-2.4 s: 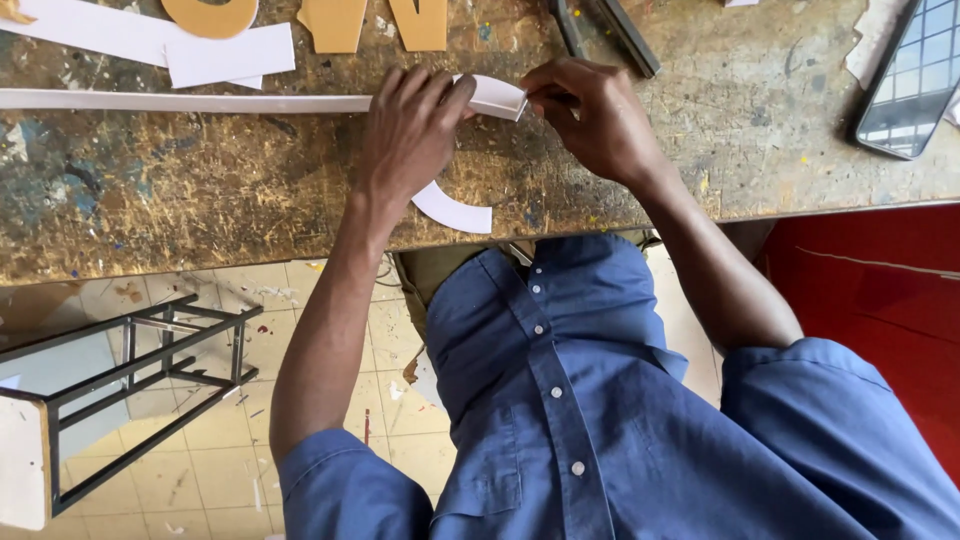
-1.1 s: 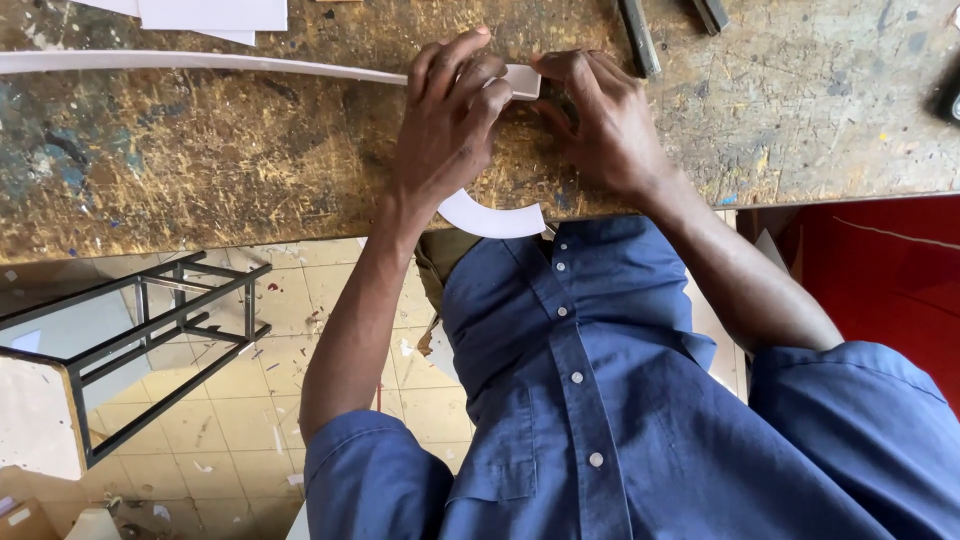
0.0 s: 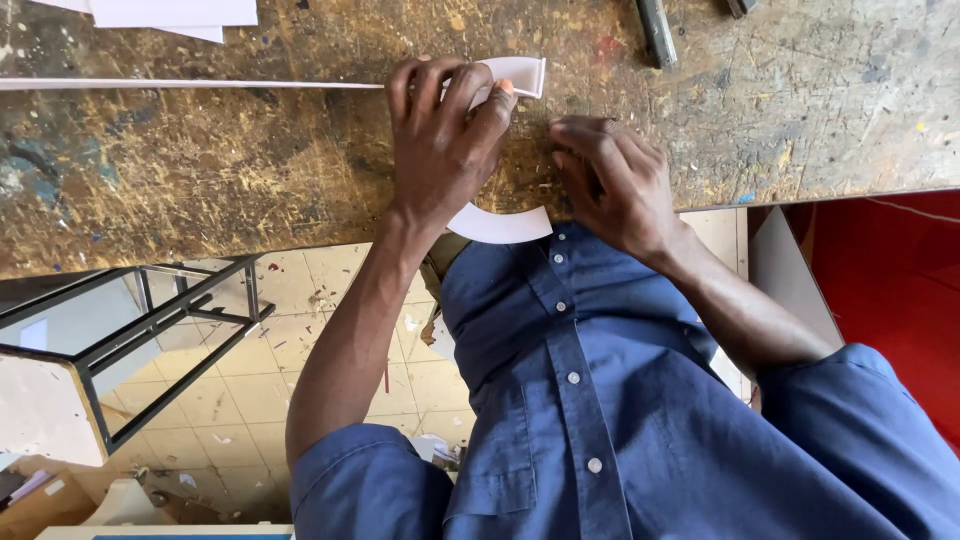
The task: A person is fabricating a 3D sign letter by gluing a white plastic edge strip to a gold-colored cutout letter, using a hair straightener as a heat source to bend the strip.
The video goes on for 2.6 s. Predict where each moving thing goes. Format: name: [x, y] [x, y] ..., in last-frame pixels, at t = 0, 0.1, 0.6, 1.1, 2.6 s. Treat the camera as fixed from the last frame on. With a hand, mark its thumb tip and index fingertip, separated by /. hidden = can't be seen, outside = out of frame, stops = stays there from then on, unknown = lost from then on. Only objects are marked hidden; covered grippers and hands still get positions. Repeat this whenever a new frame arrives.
white C-shaped cutout letter: [487, 225] [492, 225] [494, 226] [495, 219] [482, 63]
long white plastic edge strip: [262, 84] [272, 81] [266, 81] [249, 73] [272, 53]
left hand: [507, 93]/[503, 85] [508, 92]/[504, 87] [507, 94]/[504, 90] [509, 92]/[497, 86] [509, 113]/[507, 95]
right hand: [562, 152]/[557, 135] [561, 164]/[551, 161] [547, 177]/[541, 166] outside outside

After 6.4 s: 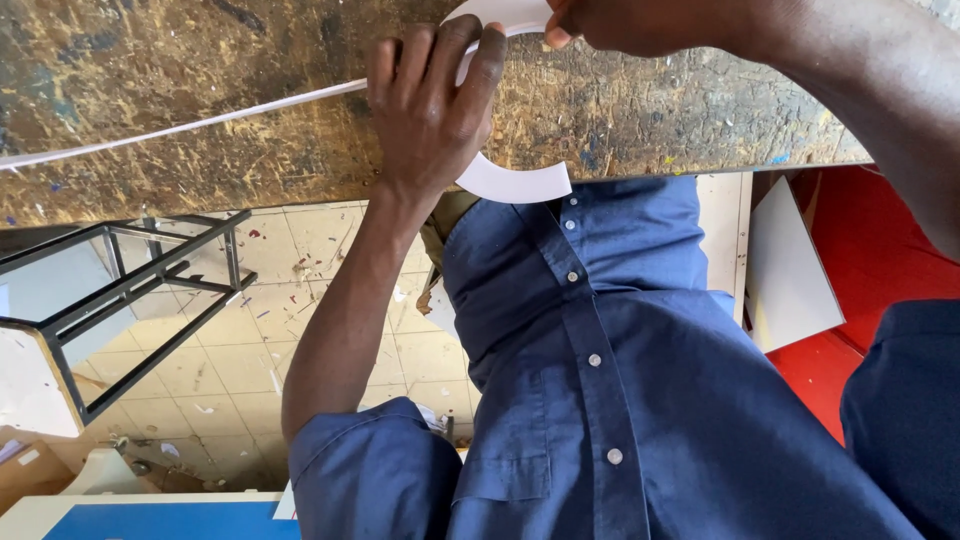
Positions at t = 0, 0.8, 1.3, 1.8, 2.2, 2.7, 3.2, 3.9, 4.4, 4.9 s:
white C-shaped cutout letter: [502, 183] [499, 180] [490, 187] [482, 188] [499, 185] [498, 7] [475, 2] stops
long white plastic edge strip: [270, 106] [264, 103] [250, 106] [245, 82] [245, 79] [242, 66] [227, 30] [249, 38] [247, 29] [222, 50]
left hand: [476, 35]/[492, 27] [493, 22]/[490, 40] [485, 23]/[487, 43] [494, 31]/[490, 44] [491, 34]/[495, 43] [490, 34]/[497, 59] [495, 55]/[499, 49] [495, 94]/[497, 39] [486, 86]/[497, 29] [493, 57]/[497, 68]

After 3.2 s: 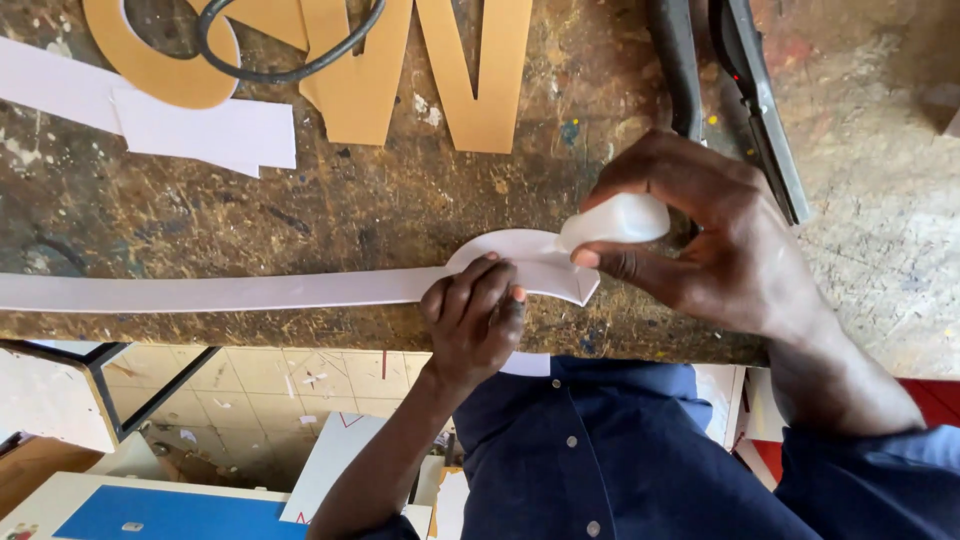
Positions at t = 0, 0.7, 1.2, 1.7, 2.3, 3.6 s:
white C-shaped cutout letter: [502, 247] [503, 245] [505, 244] [503, 247] [512, 253] [496, 363]
long white plastic edge strip: [293, 289] [308, 285] [308, 284] [286, 298] [244, 320] [269, 290]
small white glue bottle: [618, 222] [602, 227] [621, 224] [639, 162] [542, 172] hidden
left hand: [517, 291]/[520, 295] [515, 302]/[519, 290] [508, 297]/[519, 290] [515, 286]/[517, 300] [510, 266]/[517, 279] [499, 247]/[518, 262]
right hand: [576, 265]/[588, 211] [559, 265]/[561, 205] [575, 257]/[582, 210] [620, 204]/[688, 131] [555, 182]/[602, 137] [550, 272]/[546, 249]

